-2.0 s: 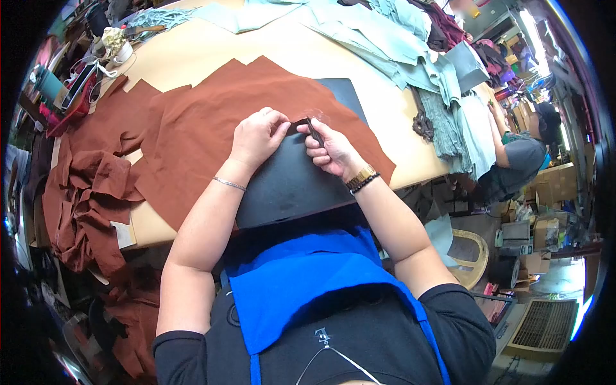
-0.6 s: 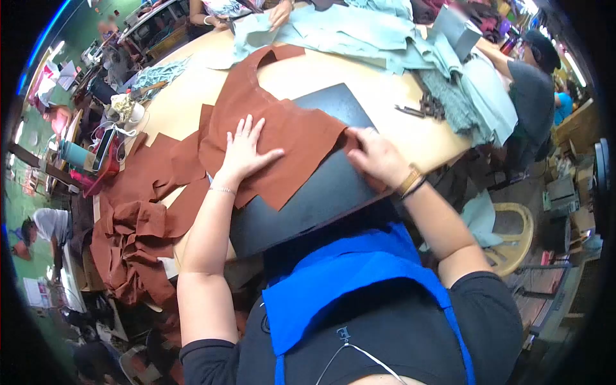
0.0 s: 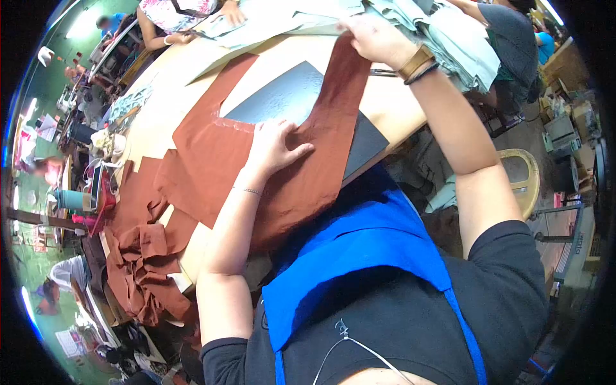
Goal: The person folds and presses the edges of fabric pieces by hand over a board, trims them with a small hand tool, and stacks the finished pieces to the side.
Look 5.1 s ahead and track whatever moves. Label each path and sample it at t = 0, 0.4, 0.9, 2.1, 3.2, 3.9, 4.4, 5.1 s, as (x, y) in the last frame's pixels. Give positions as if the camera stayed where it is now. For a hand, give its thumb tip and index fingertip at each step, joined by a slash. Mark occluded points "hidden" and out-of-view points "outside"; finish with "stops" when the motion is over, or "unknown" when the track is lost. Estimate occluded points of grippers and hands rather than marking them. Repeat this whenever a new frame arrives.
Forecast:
rust-brown fabric piece: (269, 188) (279, 182) (275, 177) (272, 178) (271, 184) (309, 157) (308, 166) (307, 175)
left hand: (312, 151)/(296, 133) (302, 140)/(291, 130) (268, 137)/(278, 133) (261, 132)/(269, 130) (252, 182)/(228, 154) (331, 192)/(305, 158) (287, 147)/(284, 135) (280, 155)/(282, 146)
right hand: (352, 36)/(337, 22) (308, 127)/(299, 123) (318, 130)/(306, 127) (308, 139)/(289, 129) (328, 134)/(323, 123) (320, 127)/(316, 111) (309, 130)/(300, 112) (308, 158)/(297, 120)

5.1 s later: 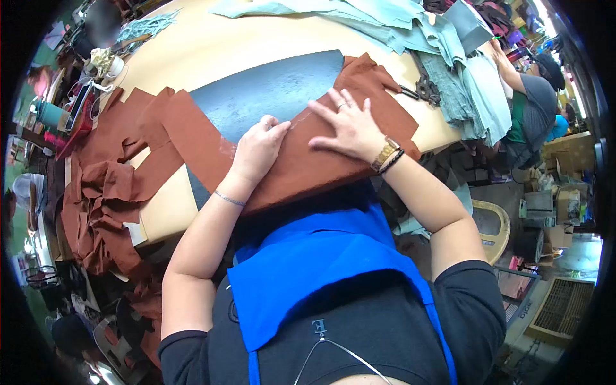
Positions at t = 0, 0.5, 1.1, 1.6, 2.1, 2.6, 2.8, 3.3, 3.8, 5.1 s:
rust-brown fabric piece: (303, 162) (284, 168) (268, 177) (251, 181) (248, 180) (240, 181) (239, 178) (249, 176) (151, 268) (146, 327)
left hand: (283, 132)/(289, 124) (263, 148)/(266, 139) (254, 151)/(260, 144) (231, 158)/(236, 155) (218, 158)/(228, 156) (210, 154)/(216, 152) (209, 154)/(215, 152) (221, 201)/(198, 197) (88, 341)/(87, 331) (124, 151)/(108, 139)
right hand: (311, 146)/(313, 104) (294, 154)/(292, 120) (275, 170)/(271, 139) (271, 183)/(259, 146) (267, 190)/(243, 152) (259, 195)/(231, 152) (253, 194)/(229, 150) (275, 185)/(268, 137) (280, 140)/(274, 112) (286, 142)/(284, 125)

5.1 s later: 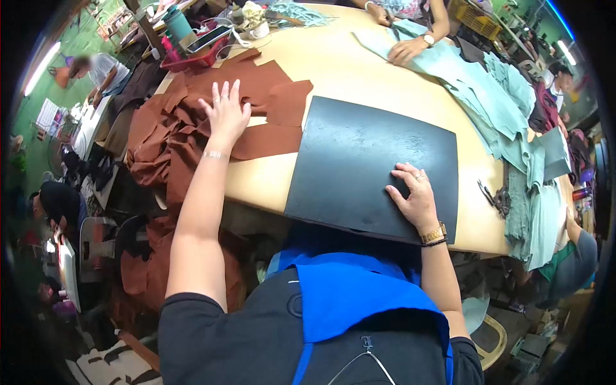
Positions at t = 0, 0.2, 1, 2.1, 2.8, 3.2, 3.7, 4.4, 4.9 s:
rust-brown fabric piece: (245, 91) (253, 88) (378, 133) (389, 133) (393, 133) (387, 135) (381, 130) (386, 127) (404, 130)
left hand: (243, 106)/(234, 85) (250, 86)/(248, 83) (385, 173)/(379, 147) (387, 171)/(375, 135) (392, 158)/(381, 135) (410, 152)/(414, 131) (358, 162)/(354, 144) (319, 183)/(316, 172) (325, 184)/(325, 160)
right hand: (390, 188)/(395, 174) (391, 187)/(396, 175) (435, 166)/(447, 152) (422, 170)/(443, 162) (444, 178)/(449, 168) (449, 177)/(446, 172) (438, 177)/(448, 165) (397, 157)/(407, 140) (488, 198)/(492, 187)

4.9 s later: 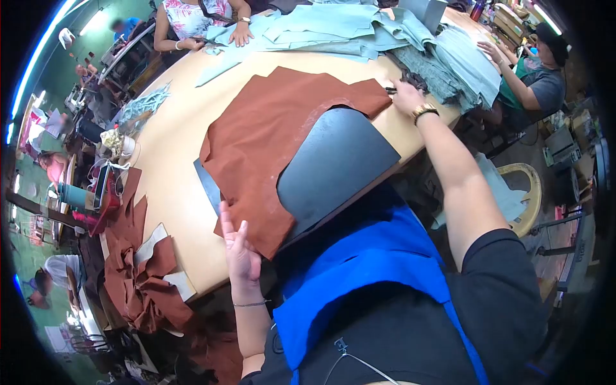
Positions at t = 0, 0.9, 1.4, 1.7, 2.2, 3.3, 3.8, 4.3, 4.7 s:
rust-brown fabric piece: (269, 120) (258, 134) (257, 133) (257, 134) (257, 133) (254, 119) stops
small black thread snips: (393, 90) (288, 180) (287, 179) (287, 180) (285, 183) (332, 122) (328, 117) stops
left hand: (247, 221)/(234, 203) (252, 218)/(231, 197) (251, 219)/(229, 197) (251, 219)/(229, 197) (250, 218)/(229, 197) (295, 128)/(293, 129) unknown
right hand: (396, 93)/(392, 82) (279, 171)/(274, 191) (278, 170)/(277, 191) (275, 172)/(275, 191) (271, 174)/(271, 193) (328, 110)/(319, 124) (325, 106)/(314, 115) stops

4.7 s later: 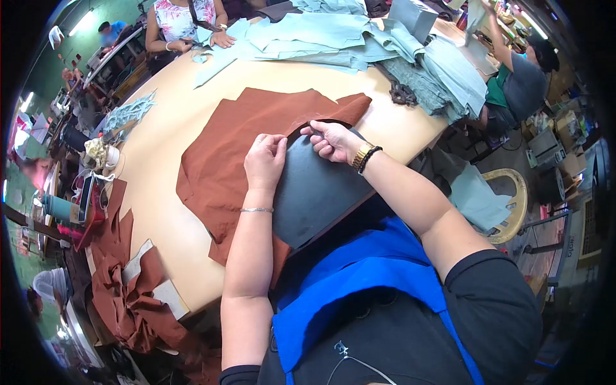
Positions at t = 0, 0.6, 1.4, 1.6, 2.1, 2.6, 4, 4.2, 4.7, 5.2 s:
rust-brown fabric piece: (241, 135) (239, 137) (231, 165) (224, 166) (277, 232) (280, 227) (275, 231) (270, 230) (262, 231) (263, 229)
small black thread snips: (319, 133) (315, 134) (403, 115) stops
left hand: (284, 140)/(282, 141) (285, 140)/(283, 141) (234, 139)/(200, 135) (250, 167)/(221, 144) (303, 192)/(280, 170) (320, 177)/(292, 161) (266, 188)/(272, 183) (251, 191)/(258, 186) (235, 189)/(240, 184) (234, 187)/(237, 182)
right hand: (313, 121)/(304, 133) (309, 121)/(301, 134) (313, 170)/(312, 149) (307, 171)/(305, 158) (335, 128)/(326, 120) (314, 150)/(296, 146) (301, 181)/(289, 172) (298, 186)/(286, 176) (289, 186)/(267, 178) (299, 183)/(289, 179)

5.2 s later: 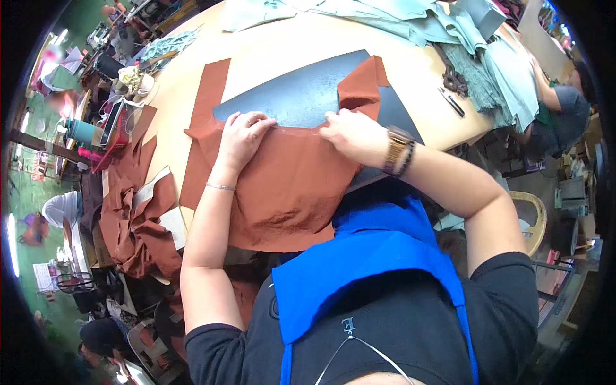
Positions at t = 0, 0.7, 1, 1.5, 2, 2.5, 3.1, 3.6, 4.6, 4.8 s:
rust-brown fabric piece: (284, 175) (340, 133) (343, 142) (340, 149) (343, 151) (335, 156) (331, 155) (329, 160) (307, 165) (284, 191)
left hand: (265, 127)/(268, 124) (337, 166)/(319, 127) (314, 133)/(297, 112) (302, 140)/(302, 135) (303, 141)/(303, 135) (294, 167)/(294, 158) (279, 177)/(281, 173) (260, 185)/(267, 180) (286, 242)/(279, 225) (251, 246)/(248, 232)
right hand: (332, 137)/(322, 132) (346, 78)/(339, 64) (330, 106)/(313, 97) (330, 107)/(313, 103) (323, 124)/(312, 94) (318, 165)/(301, 140) (314, 186)/(293, 160) (309, 195)/(286, 168) (302, 216)/(279, 167) (274, 214)/(249, 178)

